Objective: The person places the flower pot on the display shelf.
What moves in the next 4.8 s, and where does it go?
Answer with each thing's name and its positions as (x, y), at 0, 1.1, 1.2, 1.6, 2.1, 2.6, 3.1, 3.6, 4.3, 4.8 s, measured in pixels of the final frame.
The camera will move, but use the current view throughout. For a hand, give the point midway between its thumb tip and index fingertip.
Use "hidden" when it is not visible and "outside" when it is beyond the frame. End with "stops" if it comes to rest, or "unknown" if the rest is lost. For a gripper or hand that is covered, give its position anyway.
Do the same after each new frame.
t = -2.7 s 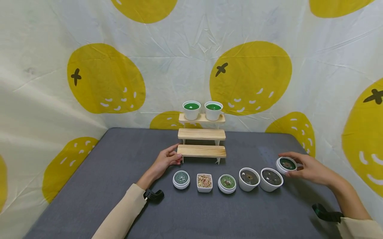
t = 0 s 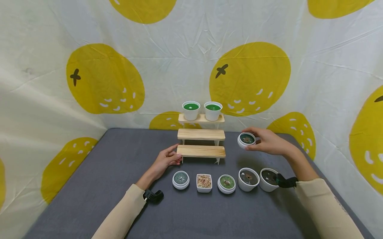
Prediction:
small round ribbed white pot with dark green filling: (247, 140) (239, 138) (238, 138) (235, 136) (230, 135) (224, 135) (216, 133) (211, 132) (206, 132) (203, 131)
right hand: (248, 141) (241, 139) (240, 139) (236, 137) (231, 136) (224, 135) (217, 134) (212, 133) (206, 133) (204, 132)

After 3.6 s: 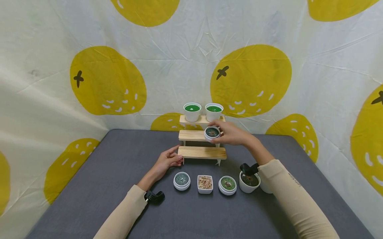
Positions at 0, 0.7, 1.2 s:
small round ribbed white pot with dark green filling: (212, 133) (207, 134) (204, 132)
right hand: (213, 134) (207, 134) (205, 133)

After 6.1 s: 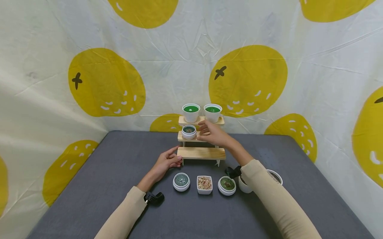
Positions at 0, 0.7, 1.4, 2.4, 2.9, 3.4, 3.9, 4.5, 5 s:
right hand: (201, 131) (211, 137) (226, 146) (250, 153) (259, 156) (269, 161) (273, 176) (274, 180) (271, 176)

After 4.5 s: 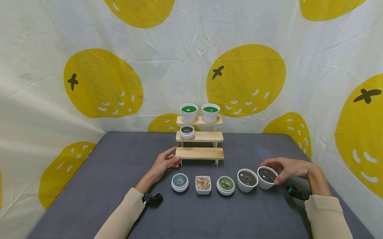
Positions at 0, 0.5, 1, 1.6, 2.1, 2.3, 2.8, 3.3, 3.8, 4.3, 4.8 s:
tapered white pot with dark speckled filling: (267, 178) (266, 174) (266, 167) (262, 160) (257, 157) (254, 156) (246, 154) (235, 147) (226, 138) (218, 133) (213, 131)
right hand: (273, 176) (270, 173) (270, 166) (268, 158) (262, 155) (259, 154) (249, 153) (238, 146) (228, 137) (220, 132) (215, 129)

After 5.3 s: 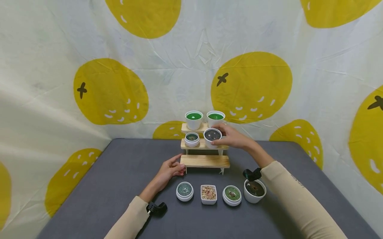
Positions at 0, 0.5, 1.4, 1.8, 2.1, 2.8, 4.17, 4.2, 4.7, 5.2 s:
right hand: (215, 136) (212, 136) (211, 135) (211, 133) (211, 134) (211, 134) (237, 159) (238, 161) (249, 178) (252, 185)

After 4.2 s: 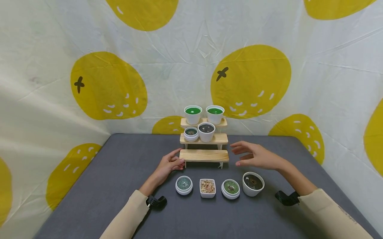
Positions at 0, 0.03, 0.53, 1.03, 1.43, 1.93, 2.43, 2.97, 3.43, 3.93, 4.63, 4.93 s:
tapered white pot with dark filling and brown center: (253, 184) (253, 184) (253, 184) (253, 185) (253, 185) (253, 185) (252, 182) (250, 177) (247, 174) (245, 168) (239, 160) (236, 156)
right hand: (237, 156) (237, 157) (248, 175) (251, 181) (253, 183) (254, 185) (253, 182) (251, 176) (248, 173) (246, 168) (239, 160) (237, 156)

